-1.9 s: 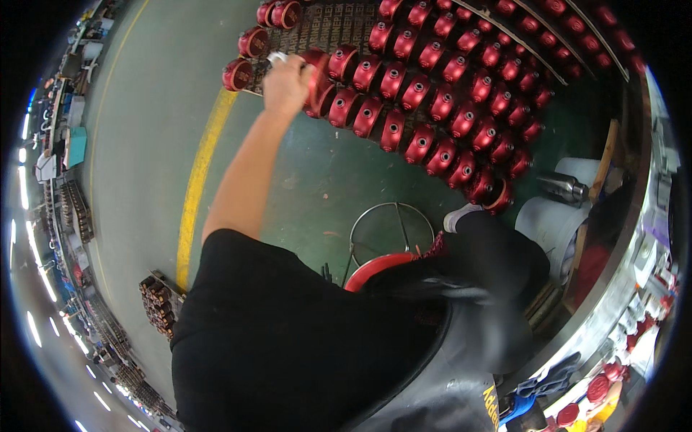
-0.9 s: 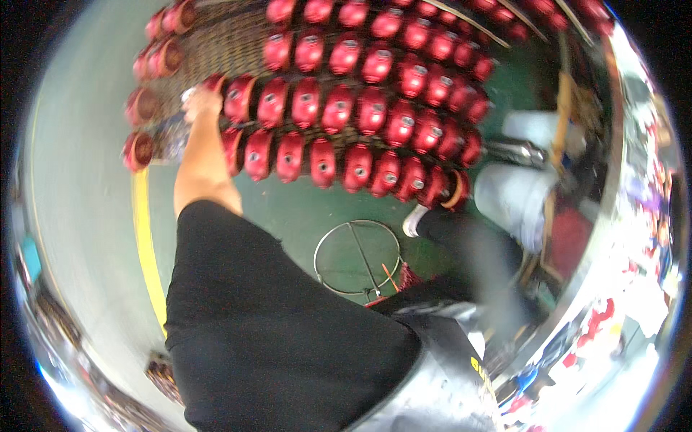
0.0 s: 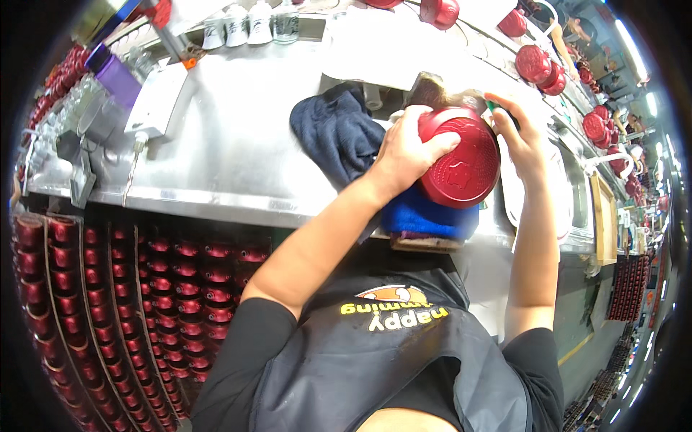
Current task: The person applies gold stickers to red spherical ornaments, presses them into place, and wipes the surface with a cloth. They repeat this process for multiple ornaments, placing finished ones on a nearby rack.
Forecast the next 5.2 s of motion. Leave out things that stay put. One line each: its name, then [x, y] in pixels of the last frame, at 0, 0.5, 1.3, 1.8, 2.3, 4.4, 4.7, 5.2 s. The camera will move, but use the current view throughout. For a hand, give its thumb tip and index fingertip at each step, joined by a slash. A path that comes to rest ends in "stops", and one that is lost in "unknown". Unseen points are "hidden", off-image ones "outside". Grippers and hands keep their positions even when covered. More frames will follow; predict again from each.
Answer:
red round bottle: [458, 157] [445, 149] [442, 149] [444, 148] [444, 149] [441, 145] [440, 146] [445, 144]
gold lettering sticker: hidden hidden [455, 49] [455, 49] [455, 51] [453, 147] stops
left hand: [457, 143]/[430, 108] [437, 138]/[407, 112] [438, 152]/[405, 121] [437, 146]/[406, 117] [438, 142]/[408, 115] [438, 174]/[400, 108] [437, 177]/[400, 109] [445, 158]/[407, 104]
right hand: [492, 114]/[486, 98] [479, 94]/[467, 85] [443, 44]/[446, 38] [461, 34]/[463, 33] [448, 41]/[451, 41] [457, 124]/[466, 120] [457, 126]/[466, 122] [475, 117]/[477, 103]

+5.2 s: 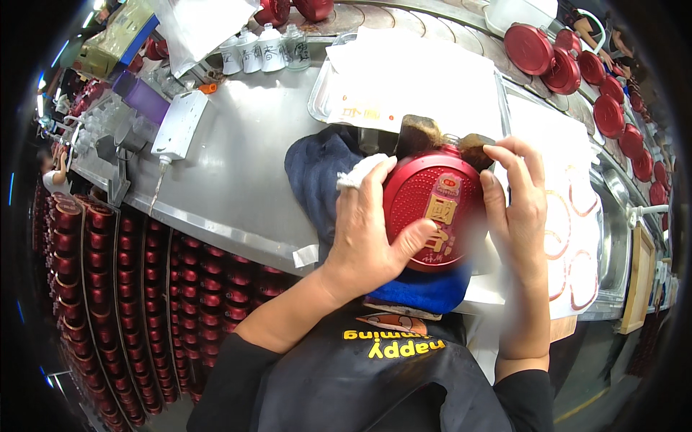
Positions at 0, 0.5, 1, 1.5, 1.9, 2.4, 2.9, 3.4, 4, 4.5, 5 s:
green scraper card: hidden hidden hidden hidden hidden [446, 163] [503, 250] [491, 243] [496, 243] [500, 191] [494, 192]
left hand: [433, 226]/[392, 156] [444, 183]/[413, 153] [425, 227]/[390, 158] [420, 219]/[391, 157] [427, 231]/[391, 157] [424, 238]/[389, 147] [418, 300]/[445, 267] [430, 213]/[437, 170] [434, 235]/[441, 186] [433, 237]/[441, 190] [446, 238]/[449, 189]
right hand: [484, 173]/[488, 155] [465, 197]/[479, 171] [453, 233]/[492, 185] [441, 239]/[493, 184] [447, 238]/[493, 184] [461, 178]/[458, 161] [502, 247]/[508, 244] [491, 239]/[492, 235] [494, 236]/[496, 230] [495, 180]/[493, 162] [491, 186]/[488, 169]

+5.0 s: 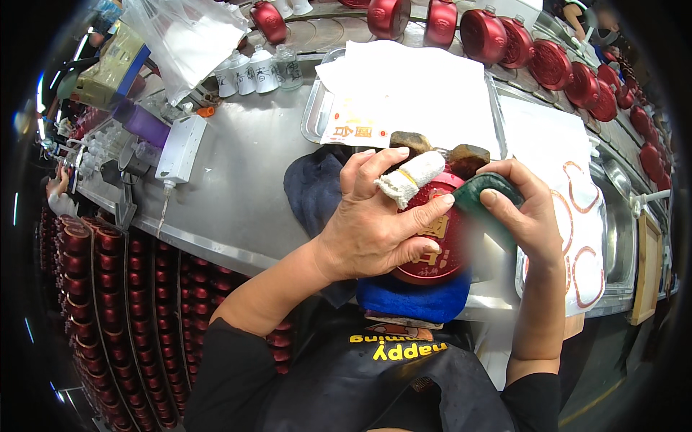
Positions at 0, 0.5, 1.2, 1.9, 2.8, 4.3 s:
red round bottle: [428, 227] [428, 227] [427, 224] [434, 224] [401, 212] [412, 211]
green scraper card: [488, 201] [488, 205] [496, 202] [513, 221] [424, 236] [441, 228]
left hand: [440, 251]/[442, 202] [433, 250]/[437, 201] [433, 287]/[449, 232] [434, 261]/[444, 204] [392, 276]/[345, 200] [386, 297]/[395, 259]
right hand: [484, 195]/[481, 178] [486, 200]/[485, 184] [496, 195]/[503, 176] [502, 229]/[512, 221] [424, 264]/[428, 253] [442, 229]/[455, 213]

